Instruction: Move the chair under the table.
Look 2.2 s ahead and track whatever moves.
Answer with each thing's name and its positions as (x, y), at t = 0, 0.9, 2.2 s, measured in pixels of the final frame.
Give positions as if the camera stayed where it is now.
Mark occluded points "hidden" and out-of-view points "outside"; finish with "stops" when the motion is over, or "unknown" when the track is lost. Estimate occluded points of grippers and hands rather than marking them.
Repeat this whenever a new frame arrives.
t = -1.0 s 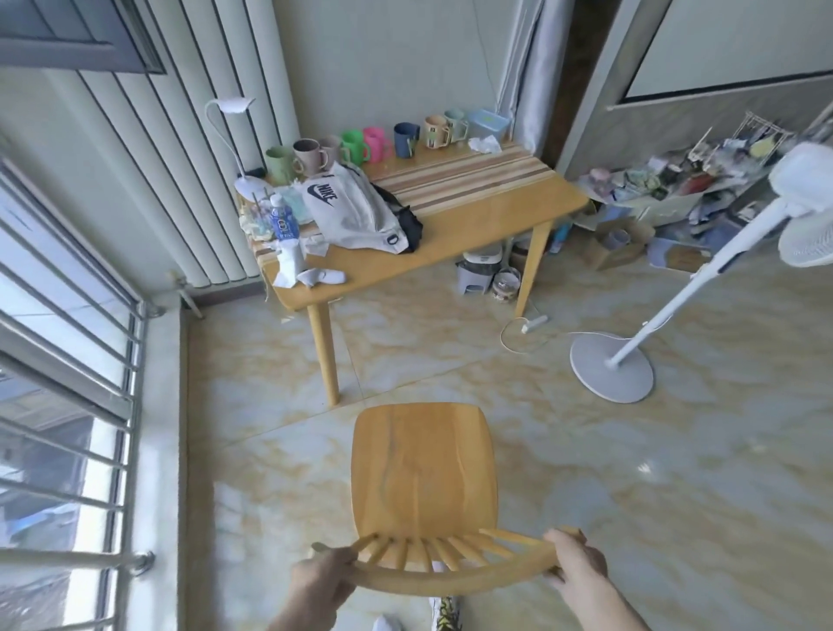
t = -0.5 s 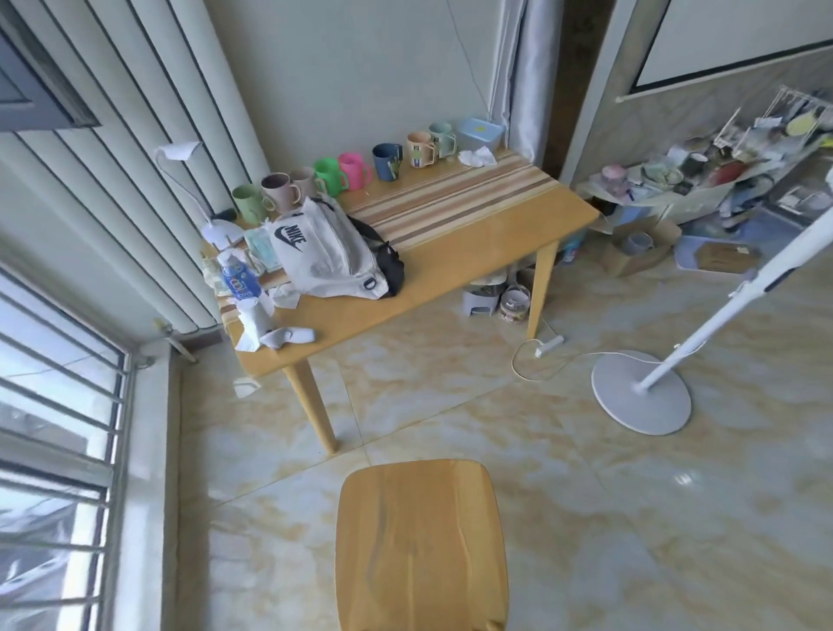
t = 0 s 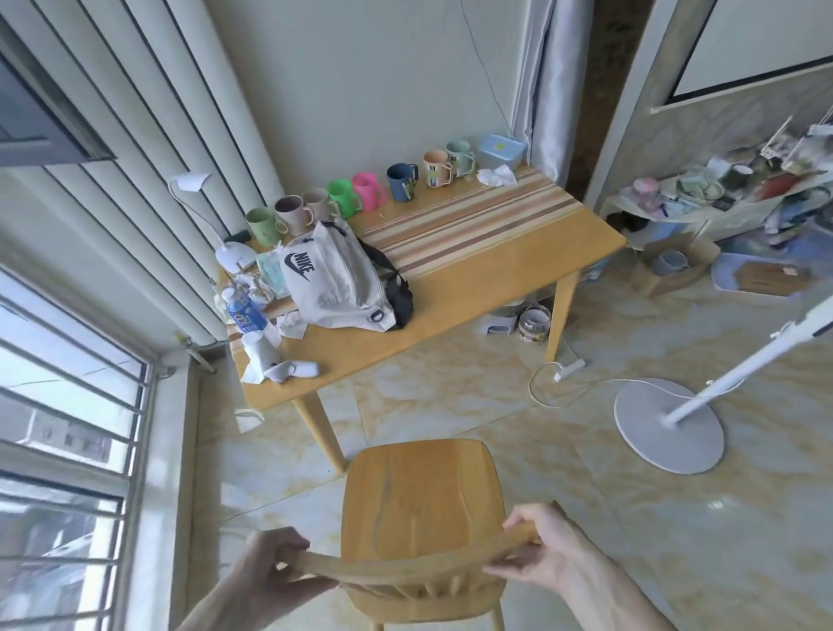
wooden spindle-back chair: hidden (442, 329) (466, 315)

